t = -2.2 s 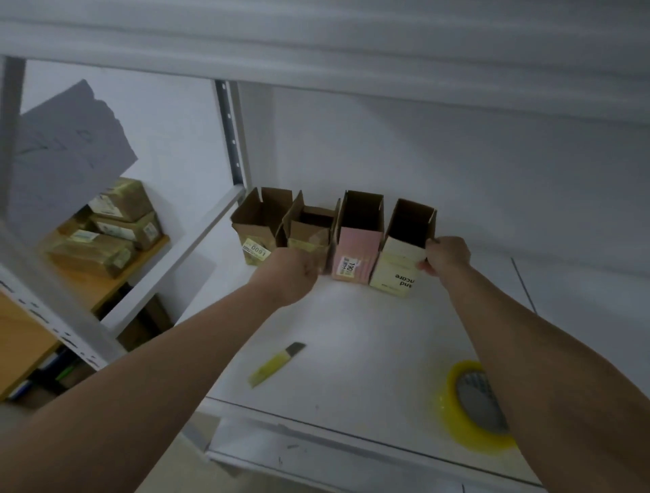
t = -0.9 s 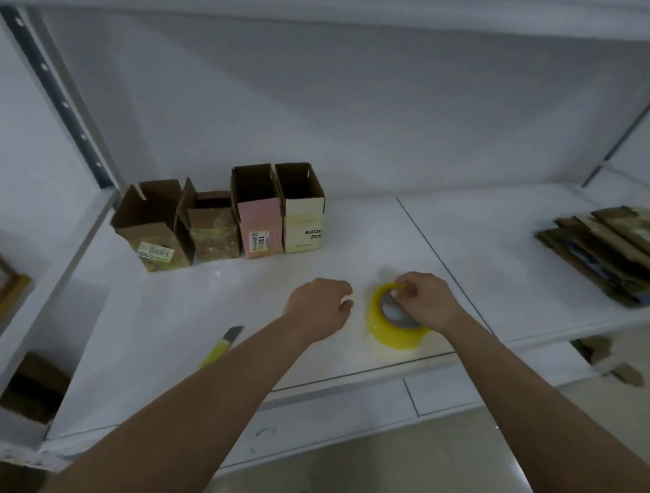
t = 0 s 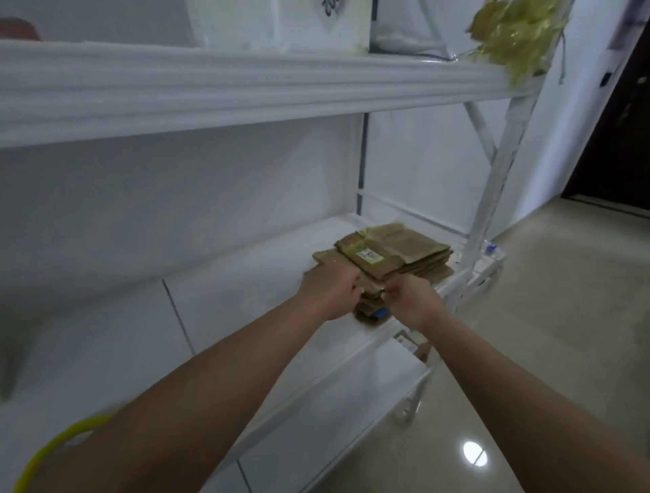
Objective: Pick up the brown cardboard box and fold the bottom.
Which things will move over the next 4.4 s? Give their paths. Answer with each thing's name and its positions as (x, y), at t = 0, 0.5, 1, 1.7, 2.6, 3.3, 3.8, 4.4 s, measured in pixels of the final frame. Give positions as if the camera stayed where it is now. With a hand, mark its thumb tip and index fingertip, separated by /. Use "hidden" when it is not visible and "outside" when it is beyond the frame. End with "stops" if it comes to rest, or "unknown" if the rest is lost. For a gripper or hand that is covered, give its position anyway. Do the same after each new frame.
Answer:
brown cardboard box: (394, 248) (396, 247) (396, 254) (380, 248) (239, 283) outside outside outside
left hand: (360, 284)/(355, 283) (356, 284)/(363, 270) (351, 285)/(353, 285) (348, 254)/(352, 258) (139, 256)/(188, 265) outside outside outside
right hand: (385, 293)/(388, 304) (388, 280)/(389, 260) (371, 276)/(379, 278) (377, 250)/(386, 259) (274, 238)/(265, 254) outside outside outside

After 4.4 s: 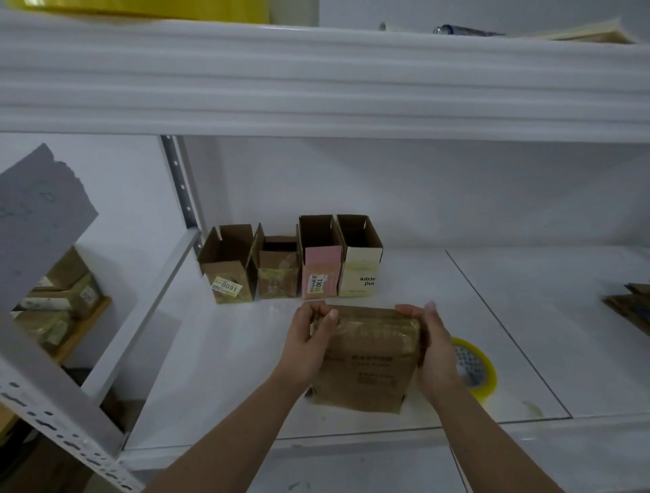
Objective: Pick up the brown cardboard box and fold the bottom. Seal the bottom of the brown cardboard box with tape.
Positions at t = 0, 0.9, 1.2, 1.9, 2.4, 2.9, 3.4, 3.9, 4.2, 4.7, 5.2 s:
brown cardboard box: (366, 358) (378, 363) (379, 363) (375, 368) stops
yellow tape roll: (466, 370) (466, 370) (458, 369) (410, 295) (394, 306) (392, 306) (415, 312) (429, 305) (412, 306) (399, 310) (399, 313)
left hand: (335, 309)/(335, 316) (369, 321)/(366, 295) (369, 322)/(369, 296) (414, 324)/(370, 272) (356, 272)/(368, 265) (350, 276)/(356, 271) (349, 273)/(350, 264) (337, 286)/(343, 270) (321, 283)/(336, 270) (315, 306)/(306, 284) (321, 310)/(317, 316)
right hand: (422, 305)/(395, 311) (445, 335)/(441, 319) (444, 390)/(445, 349) (397, 294)/(395, 285) (365, 296)/(369, 291) (378, 314)/(379, 295) (389, 274)/(401, 293) (401, 264)/(414, 281) (371, 271)/(403, 288) (345, 279)/(383, 279) (343, 282)/(373, 283)

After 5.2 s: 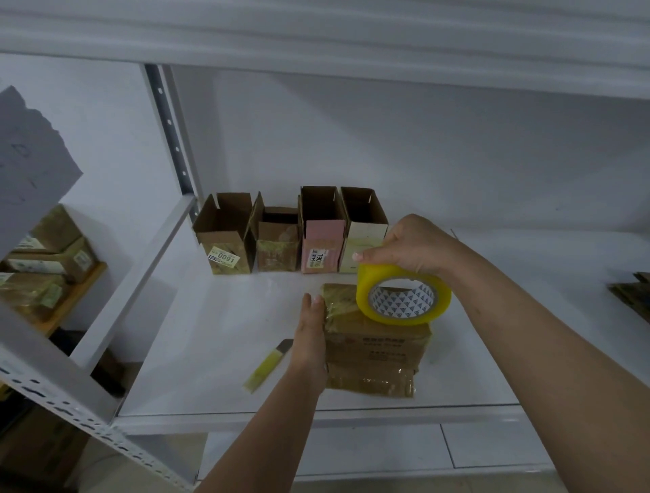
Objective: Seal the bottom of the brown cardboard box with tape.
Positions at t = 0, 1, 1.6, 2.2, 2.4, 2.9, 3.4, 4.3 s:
brown cardboard box: (373, 346) (375, 344) (376, 345) (382, 355) (383, 354) (390, 342) (396, 347) (397, 338)
yellow tape roll: (403, 293) (407, 293) (408, 293) (398, 291) (403, 285) (511, 341) (477, 365) (469, 365)
left hand: (321, 287)/(316, 292) (319, 301)/(327, 300) (340, 285)/(315, 258) (388, 354)/(364, 271) (388, 351)/(370, 272) (391, 351)/(378, 288) (399, 362)/(395, 271) (395, 278)/(382, 246)
right hand: (347, 259)/(378, 261) (356, 255)/(397, 259) (356, 255)/(392, 263) (406, 252)/(393, 268) (397, 234)/(395, 259) (454, 293)/(501, 315) (437, 314)/(466, 342) (433, 319)/(457, 330)

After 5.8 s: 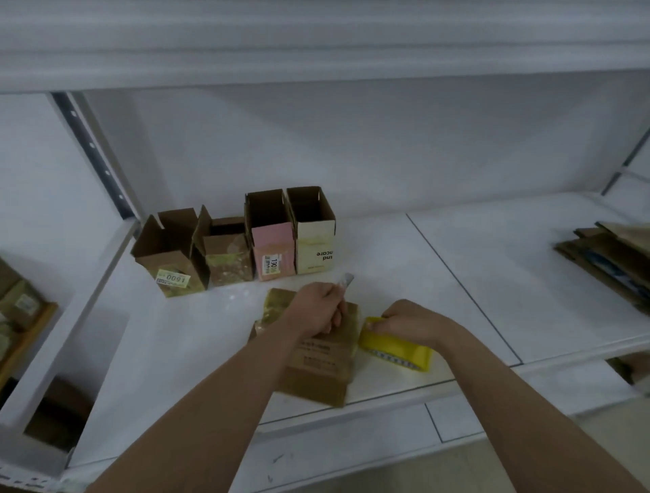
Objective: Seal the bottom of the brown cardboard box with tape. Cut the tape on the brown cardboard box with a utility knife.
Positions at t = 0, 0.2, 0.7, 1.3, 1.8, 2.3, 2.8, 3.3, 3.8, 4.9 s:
brown cardboard box: (313, 351) (313, 351) (317, 354) (311, 345) (318, 347) (296, 334) (320, 335) (335, 347) (336, 339) (359, 327)
yellow tape roll: (396, 346) (421, 356) (430, 361) (428, 368) (435, 373) (432, 371) (423, 355) (417, 342) (417, 335) (449, 359)
yellow utility knife: (342, 286) (337, 285) (367, 319) (379, 323) (353, 289) (352, 290) (353, 318) (354, 276) (327, 274) (314, 314)
left hand: (344, 279)/(342, 311) (339, 279)/(338, 310) (359, 312)/(351, 328) (362, 320)/(358, 321) (348, 295)/(350, 314) (355, 309)/(340, 296) (338, 364)/(348, 317) (398, 284)/(369, 307) (345, 284)/(337, 308) (339, 306)/(341, 321)
right hand: (365, 325)/(390, 334) (376, 325)/(398, 324) (391, 326)/(388, 329) (403, 319)/(399, 322) (418, 318)/(412, 322) (416, 317)/(409, 324) (403, 299)/(403, 308) (384, 282)/(381, 292) (405, 280)/(395, 291) (405, 318)/(402, 318)

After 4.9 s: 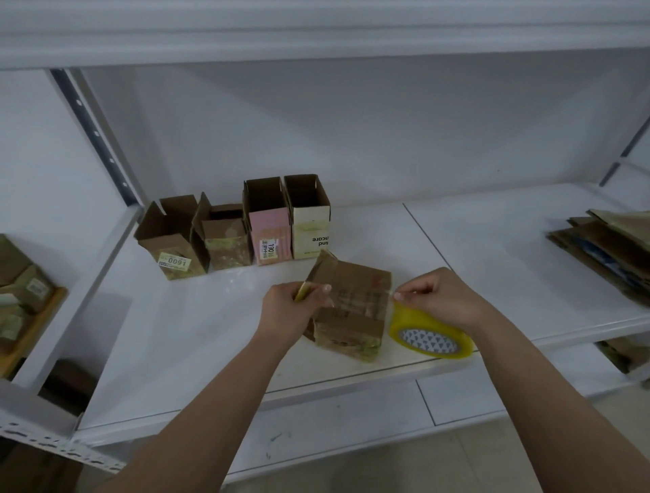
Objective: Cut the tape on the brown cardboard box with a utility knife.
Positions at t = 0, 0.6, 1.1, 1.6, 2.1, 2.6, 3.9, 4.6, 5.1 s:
brown cardboard box: (348, 305) (340, 306) (351, 298) (311, 289) (317, 294) (315, 294) (317, 293) (309, 295) (311, 297)
yellow tape roll: (431, 333) (443, 338) (466, 332) (420, 301) (399, 321) (393, 331) (390, 339) (375, 343) (368, 342)
yellow utility knife: (304, 290) (267, 325) (240, 350) (240, 350) (240, 350) (240, 350) hidden (297, 259) (323, 260)
left hand: (328, 283)/(330, 298) (263, 331)/(235, 326) (400, 333)/(355, 280) (307, 290)/(292, 267) (329, 317)/(311, 288) (293, 294)/(307, 281) (264, 315)/(256, 304) (300, 255)/(310, 277) (326, 260)/(328, 289)
right hand: (391, 296)/(388, 296) (403, 293)/(405, 299) (438, 280)/(439, 287) (391, 253)/(391, 254) (349, 282)/(353, 285) (342, 296)/(349, 301) (347, 301)/(351, 308) (334, 304)/(339, 312) (344, 318)/(337, 306)

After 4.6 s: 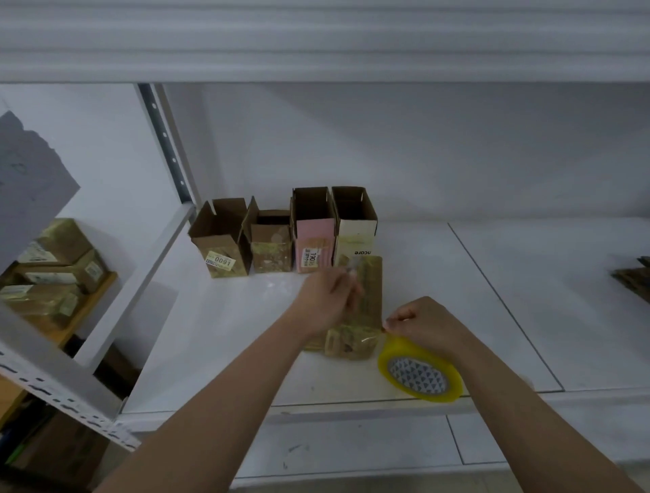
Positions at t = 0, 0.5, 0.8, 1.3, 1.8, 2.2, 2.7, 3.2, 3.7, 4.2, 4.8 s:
brown cardboard box: (352, 310) (352, 311) (352, 312) (354, 309) (356, 307) (352, 311) (350, 307) (362, 320) (346, 331) (347, 339) (352, 342)
yellow tape roll: (419, 370) (411, 368) (435, 371) (444, 376) (443, 381) (464, 388) (451, 385) (456, 370) (456, 360) (428, 344) (440, 341)
yellow utility knife: (351, 274) (374, 277) (380, 284) (395, 315) (395, 332) (383, 288) (375, 278) (367, 268) (394, 297) (383, 285) (366, 266)
left hand: (350, 269)/(359, 293) (374, 276)/(373, 307) (379, 283)/(372, 311) (387, 313)/(372, 330) (382, 327)/(372, 339) (377, 290)/(370, 314) (395, 292)/(353, 272) (395, 293)/(361, 265) (394, 323)/(387, 297) (366, 330)/(361, 285) (389, 255)/(382, 285)
right hand: (378, 323)/(382, 332) (388, 339)/(380, 325) (389, 330)/(394, 326) (409, 333)/(402, 335) (406, 326)/(403, 331) (436, 334)/(435, 343) (430, 333)/(427, 338) (444, 319)/(447, 338) (436, 305)/(435, 312) (404, 285)/(397, 287) (407, 283)/(395, 281)

